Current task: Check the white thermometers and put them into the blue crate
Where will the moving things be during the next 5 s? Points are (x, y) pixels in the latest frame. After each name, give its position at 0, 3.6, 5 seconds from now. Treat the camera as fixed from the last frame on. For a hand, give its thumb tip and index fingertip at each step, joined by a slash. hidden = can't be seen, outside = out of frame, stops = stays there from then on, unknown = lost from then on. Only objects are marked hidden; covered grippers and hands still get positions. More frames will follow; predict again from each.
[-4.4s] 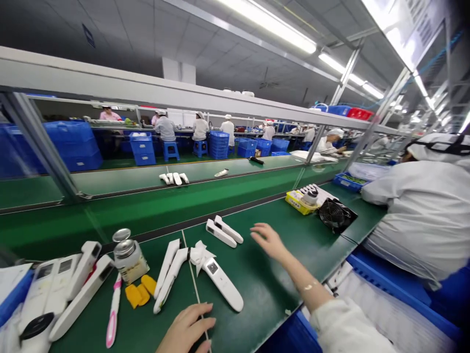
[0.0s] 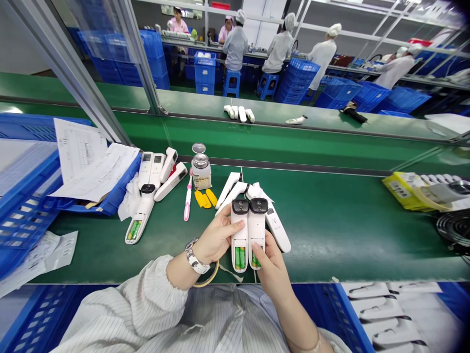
white thermometer: (233, 195) (233, 195) (260, 222)
left hand: (247, 222)/(245, 208) (265, 249)/(276, 243) (259, 232)/(260, 224)
right hand: (255, 241)/(254, 226) (412, 266)/(443, 268) (265, 237)/(275, 220)

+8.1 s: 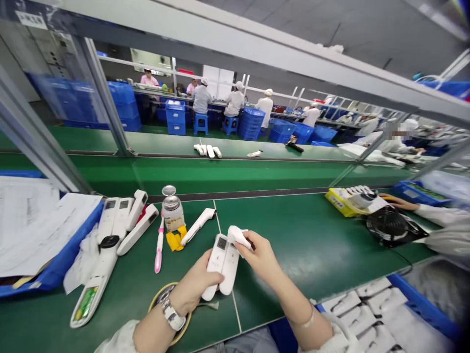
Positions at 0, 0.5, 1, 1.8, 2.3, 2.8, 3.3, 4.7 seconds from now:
white thermometer: (230, 268) (229, 280) (228, 280) (227, 281) (232, 270) (229, 271) (227, 273) (230, 258)
white thermometer: (215, 265) (214, 277) (214, 277) (213, 277) (219, 265) (216, 266) (213, 272) (214, 261)
white wiping cloth: (238, 236) (218, 248) (218, 246) (216, 247) (184, 196) (160, 190) (210, 245) (222, 244)
left hand: (225, 278)/(225, 251) (224, 284)/(228, 258) (224, 283)/(227, 256) (223, 284)/(227, 255) (225, 286)/(226, 253) (225, 284)/(224, 250) (223, 279)/(225, 253) (225, 272)/(222, 241)
right hand: (239, 244)/(236, 241) (226, 257)/(220, 254) (227, 257)/(222, 255) (228, 257)/(222, 257) (191, 205)/(190, 201) (172, 197)/(174, 200) (220, 251)/(218, 255) (234, 251)/(232, 255)

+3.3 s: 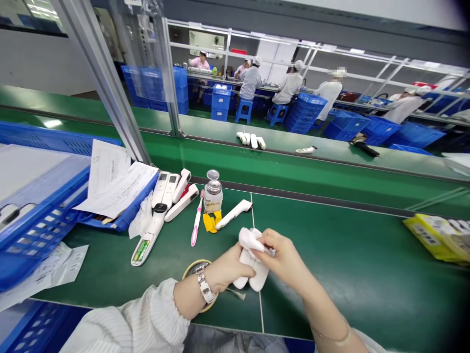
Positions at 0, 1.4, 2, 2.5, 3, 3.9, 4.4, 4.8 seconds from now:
white thermometer: (259, 272) (265, 258) (272, 251) (274, 253) (279, 258) (278, 264) (272, 267) (274, 270)
white thermometer: (245, 265) (248, 255) (251, 252) (254, 253) (256, 257) (248, 253) (255, 258) (257, 265)
white wiping cloth: (250, 239) (267, 244) (311, 254) stops
left hand: (256, 276)/(259, 250) (259, 271)/(259, 238) (263, 270)/(258, 235) (267, 275)/(260, 236) (269, 279)/(265, 239) (246, 234)/(259, 245) (256, 248)/(261, 237) (266, 267)/(266, 248)
right hand: (255, 248)/(253, 251) (272, 253)/(270, 256) (286, 260)/(277, 249) (289, 258)/(273, 242) (292, 258)/(277, 241) (292, 255)/(278, 245) (283, 261)/(274, 244) (272, 266)/(264, 251)

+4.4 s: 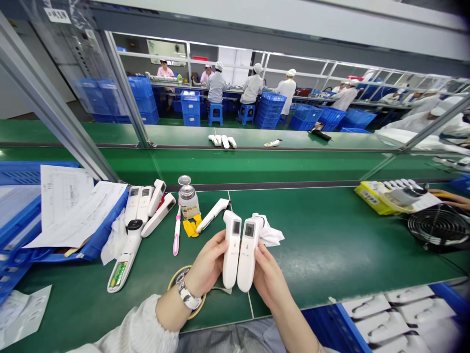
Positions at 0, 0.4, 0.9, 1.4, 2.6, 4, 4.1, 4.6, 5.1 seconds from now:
white thermometer: (248, 255) (250, 256) (253, 257) (251, 260) (249, 259) (247, 280) (250, 279) (275, 292) (301, 305)
white thermometer: (232, 250) (235, 256) (231, 261) (228, 257) (227, 255) (219, 264) (223, 263) (266, 324) (286, 290)
left hand: (230, 241)/(236, 229) (242, 256)/(242, 239) (243, 256)/(238, 239) (233, 241)/(237, 235) (229, 238)/(233, 225) (212, 231)/(234, 252) (214, 235)/(233, 254) (257, 328)/(283, 312) (259, 321)/(277, 293)
right hand: (256, 246)/(248, 234) (247, 253)/(240, 242) (246, 253)/(245, 243) (253, 250)/(246, 239) (255, 254)/(250, 237) (246, 264)/(240, 268) (245, 264)/(240, 265) unknown

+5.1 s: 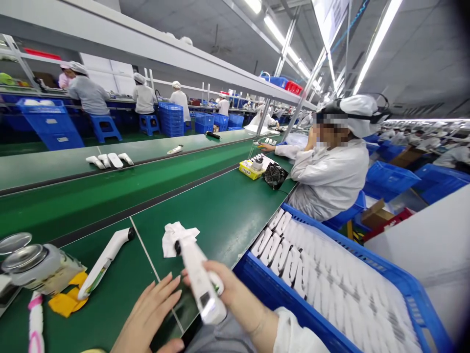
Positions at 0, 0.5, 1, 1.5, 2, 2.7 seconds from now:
white thermometer: (213, 282) (293, 234) hidden hidden hidden hidden
white thermometer: (200, 279) (300, 224) hidden hidden hidden hidden
white thermometer: (105, 262) (105, 262) (105, 262) (105, 262) (111, 257) (142, 263)
white wiping cloth: (177, 237) (177, 237) (177, 237) (177, 237) (165, 244) (175, 235)
left hand: (179, 335)/(184, 292) (173, 309)/(179, 287) (173, 308)/(179, 288) (167, 301)/(176, 286) (102, 285)/(103, 268) (138, 285)/(139, 267)
right hand: (200, 263)/(190, 272) (297, 216)/(296, 216) unknown

